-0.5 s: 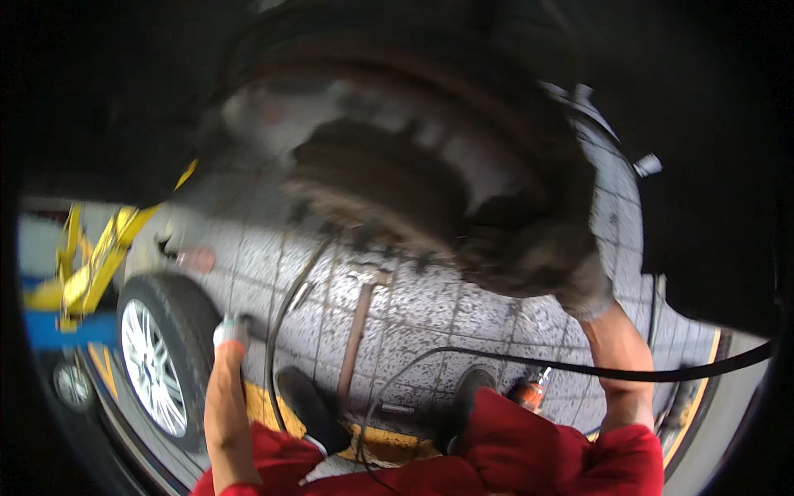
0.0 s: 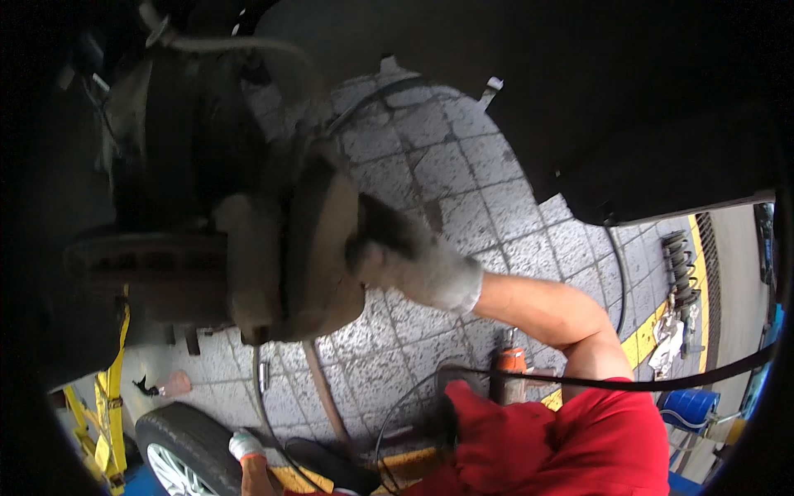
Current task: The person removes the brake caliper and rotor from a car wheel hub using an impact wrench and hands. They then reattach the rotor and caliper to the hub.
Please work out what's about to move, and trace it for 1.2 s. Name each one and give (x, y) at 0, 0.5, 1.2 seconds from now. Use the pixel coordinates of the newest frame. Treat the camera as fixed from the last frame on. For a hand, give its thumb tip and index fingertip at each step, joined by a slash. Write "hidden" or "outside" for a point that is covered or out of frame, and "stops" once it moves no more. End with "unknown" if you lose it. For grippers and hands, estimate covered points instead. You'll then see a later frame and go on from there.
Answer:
left hand: (249, 440)/(240, 435) (330, 393)/(328, 385) (372, 319)/(378, 301)
right hand: (346, 263)/(342, 199) (361, 271)/(351, 196) (391, 278)/(360, 244)

